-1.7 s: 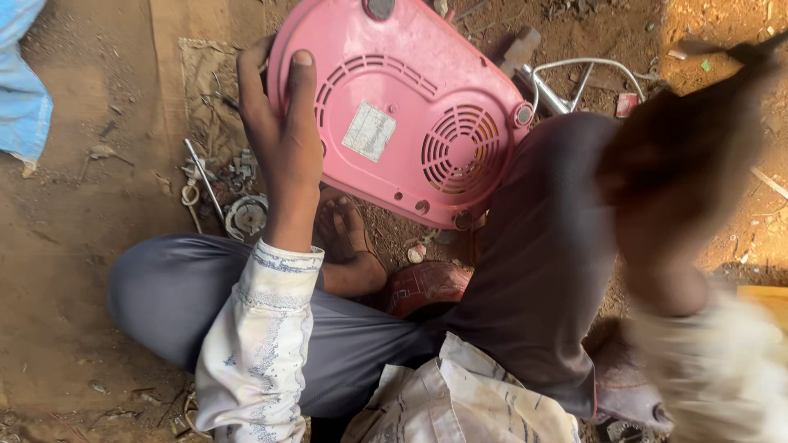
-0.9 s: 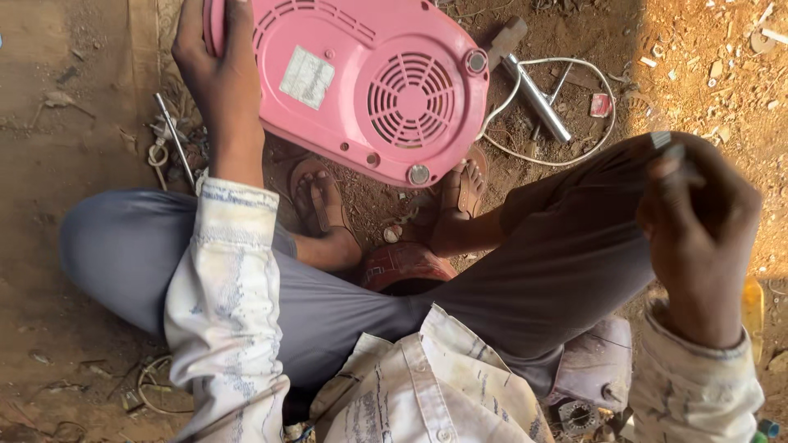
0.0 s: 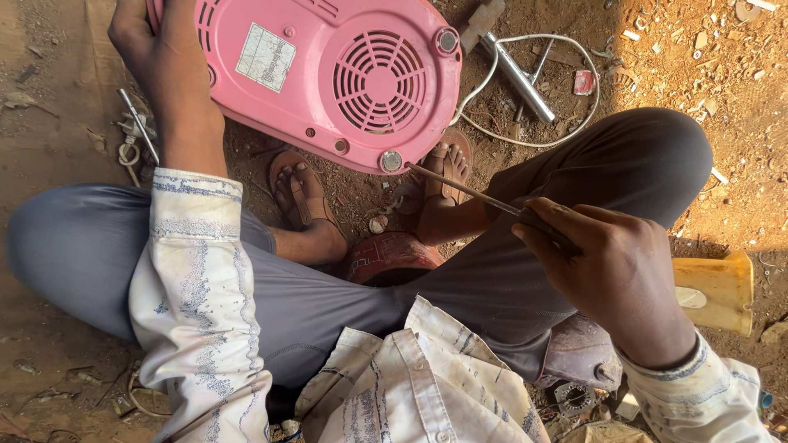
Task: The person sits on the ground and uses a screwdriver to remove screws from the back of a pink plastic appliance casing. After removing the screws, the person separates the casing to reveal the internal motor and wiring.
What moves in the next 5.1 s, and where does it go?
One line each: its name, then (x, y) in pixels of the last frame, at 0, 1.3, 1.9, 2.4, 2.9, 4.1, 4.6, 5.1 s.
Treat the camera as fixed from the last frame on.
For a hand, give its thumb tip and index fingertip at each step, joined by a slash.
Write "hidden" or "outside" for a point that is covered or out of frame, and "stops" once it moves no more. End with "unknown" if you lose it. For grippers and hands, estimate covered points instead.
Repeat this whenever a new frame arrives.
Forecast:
pink plastic appliance casing: (314, 59) (311, 55) (308, 43) (297, 31) (293, 23) (302, 22) (300, 29) (307, 38)
long black-handled screwdriver: (502, 207) (497, 203) (476, 173) (459, 184) (452, 172) (450, 149) (422, 150) (446, 175)
left hand: outside/(178, 25) outside/(178, 9) outside outside outside outside outside outside
right hand: (518, 229)/(529, 203) (511, 232)/(515, 202) (487, 193)/(519, 193) (478, 204)/(483, 203) (462, 198)/(483, 212) (508, 158)/(533, 168) (475, 184)/(493, 187) (498, 206)/(531, 224)

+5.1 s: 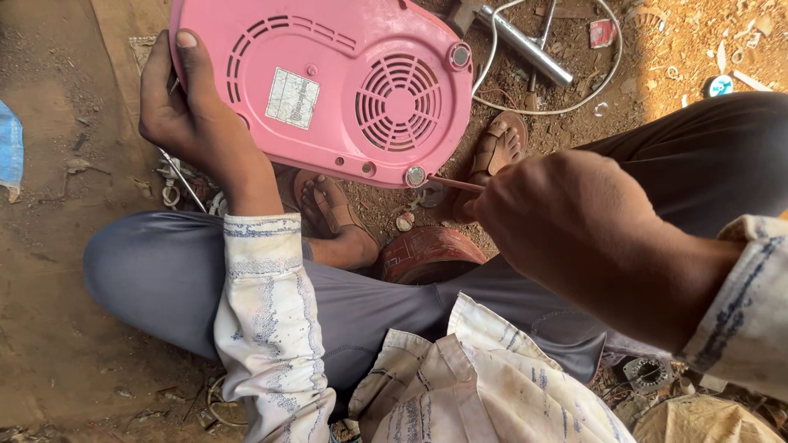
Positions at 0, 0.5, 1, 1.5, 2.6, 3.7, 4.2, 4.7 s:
pink plastic appliance casing: (323, 80) (321, 81) (325, 82) (324, 83) (317, 76) (341, 102) stops
long black-handled screwdriver: (474, 187) (472, 189) (484, 185) (485, 189) (437, 176) (487, 195) (489, 194) (474, 195)
left hand: (182, 38)/(178, 25) (184, 43)/(197, 34) (183, 46)/(199, 36) (192, 52)/(192, 32) (184, 45)/(189, 37) (213, 61)/(210, 56) stops
right hand: (530, 210)/(566, 223) (526, 202)/(531, 171) (531, 219)/(571, 226) (535, 223)/(578, 219) (504, 202)/(449, 157) (529, 207)/(537, 196) (540, 200)/(541, 187) (539, 205)/(503, 178)

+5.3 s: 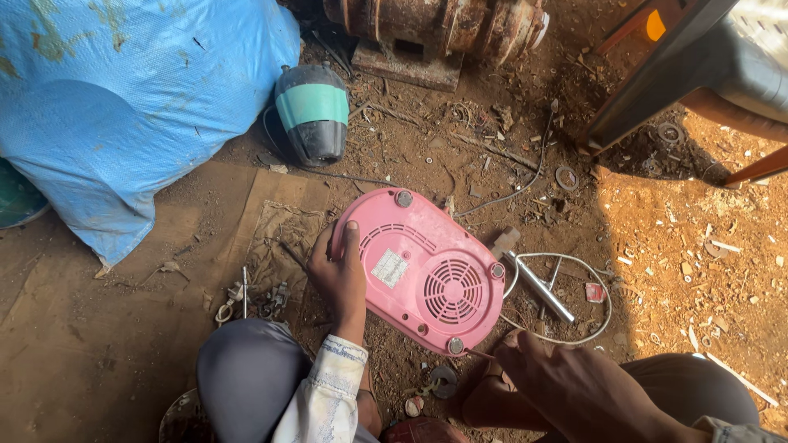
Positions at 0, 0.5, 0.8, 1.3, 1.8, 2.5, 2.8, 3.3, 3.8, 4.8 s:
pink plastic appliance casing: (419, 269) (419, 271) (420, 272) (418, 272) (420, 274) (420, 275) (419, 275) (420, 273) (417, 271) (394, 239)
long black-handled screwdriver: (490, 357) (508, 367) (498, 364) (497, 366) (504, 367) (516, 371) (515, 368) (515, 365) (518, 366) (586, 337)
left hand: (351, 225)/(345, 222) (352, 226)/(347, 223) (351, 226)/(347, 223) (350, 227)/(345, 223) (351, 227)/(347, 225) (351, 228)/(348, 227) (350, 228)/(347, 227) (350, 227)/(347, 226) (348, 225)/(343, 222) (335, 203)/(339, 202)
right hand: (534, 386)/(511, 350) (548, 380)/(551, 365) (540, 372)/(527, 349) (538, 384)/(522, 353) (539, 377)/(530, 351) (539, 382)/(537, 366) (533, 379)/(548, 364) (547, 368)/(553, 356) (536, 371)/(546, 368) (598, 359)/(607, 346)

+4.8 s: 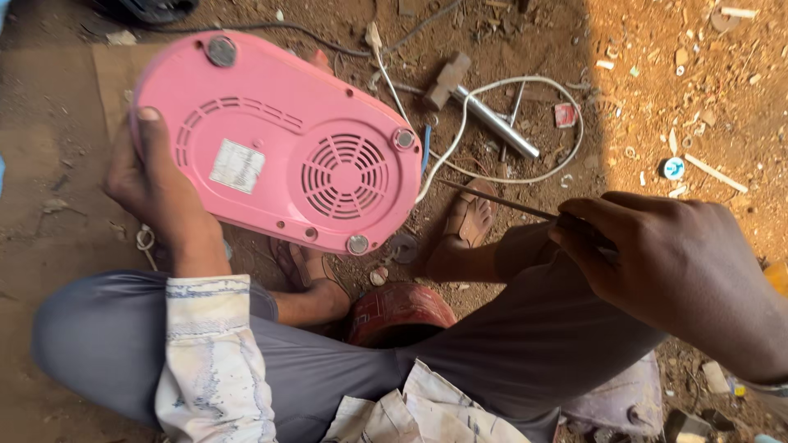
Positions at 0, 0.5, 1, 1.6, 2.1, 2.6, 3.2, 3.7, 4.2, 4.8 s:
long black-handled screwdriver: (542, 214) (538, 199) (516, 200) (503, 205) (488, 205) (481, 169) (481, 178) (454, 186) (472, 182) (450, 173)
left hand: (146, 114)/(166, 111) (138, 117)/(160, 106) (143, 112)/(167, 104) (145, 113)/(171, 120) (148, 108)/(171, 102) (188, 102)/(171, 92) (182, 108)/(153, 85) (199, 98)/(177, 80) (190, 96)/(178, 87) (186, 101)/(170, 86)
right hand: (556, 241)/(570, 219) (562, 224)/(572, 208) (548, 232)/(554, 201) (560, 247)/(529, 203) (545, 243)/(518, 203) (504, 181)/(520, 189) (537, 207)/(543, 189) (490, 215)/(522, 223) (487, 183)/(531, 222) (497, 204)/(524, 207)

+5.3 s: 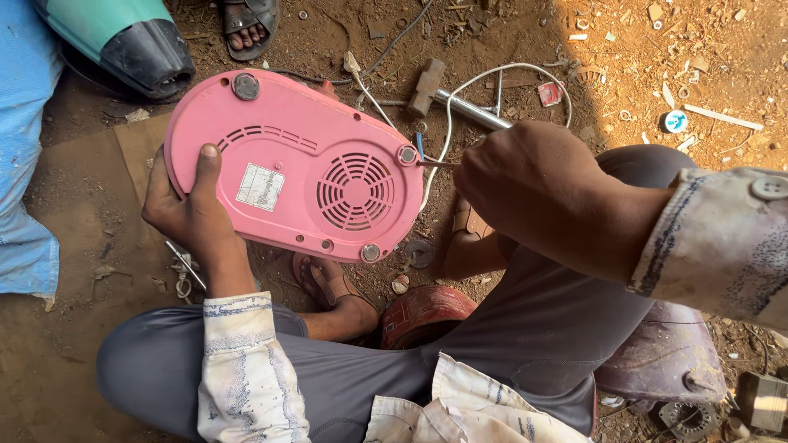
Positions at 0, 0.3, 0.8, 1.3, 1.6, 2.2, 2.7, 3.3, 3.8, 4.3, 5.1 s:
long black-handled screwdriver: (453, 166) (437, 162) (439, 164) (461, 165) (444, 167) (490, 157) (483, 158) (487, 161) (485, 157) (467, 189) (509, 189)
left hand: (211, 144)/(195, 135) (212, 146)/(192, 134) (211, 154)/(184, 138) (210, 155)/(186, 138) (211, 153)/(191, 140) (214, 154)/(191, 142) (219, 153)/(192, 141) (216, 150)/(197, 141) (219, 149)/(193, 132) (226, 149)/(197, 128) (234, 153)/(199, 132)
right hand: (498, 186)/(525, 189) (486, 162)/(491, 149) (494, 160)/(471, 135) (493, 189)/(517, 152) (523, 161)/(457, 136) (511, 182)/(537, 148) (516, 173)/(558, 154) (512, 181)/(531, 150) (520, 154)/(515, 127) (551, 197)/(514, 169) (550, 186)/(523, 169)

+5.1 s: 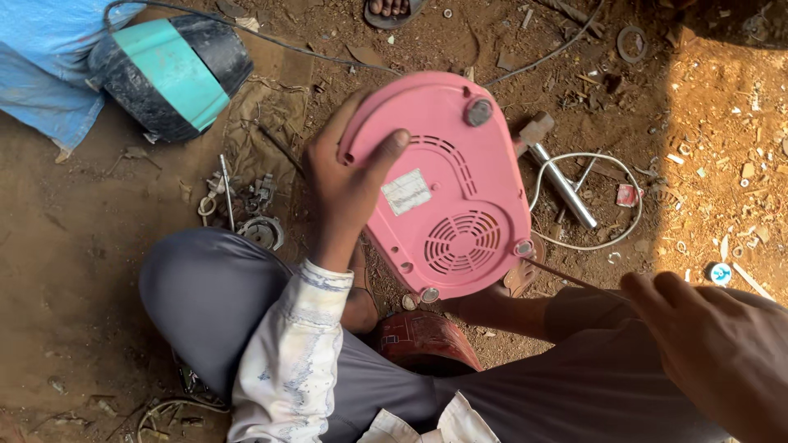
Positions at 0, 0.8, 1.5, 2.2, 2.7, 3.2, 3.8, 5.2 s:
pink plastic appliance casing: (433, 185) (437, 177) (449, 185) (456, 186) (457, 191) (469, 216) (475, 221) (471, 204)
long black-handled screwdriver: (606, 293) (627, 302) (588, 153) (599, 148) (582, 142) (610, 131) (621, 175) (605, 168)
left hand: (404, 132)/(373, 88) (409, 131)/(366, 87) (416, 136)/(385, 102) (425, 138)/(391, 103) (425, 140)/(393, 107) (443, 172)/(415, 127) (461, 192)/(482, 125) (476, 182)/(496, 106)
right hand: (652, 314)/(630, 283) (642, 323)/(672, 326) (612, 187)/(634, 190) (610, 188)/(659, 204) (603, 185)/(632, 164) (645, 147)/(638, 142) (641, 193)/(652, 212) (632, 172)/(657, 234)

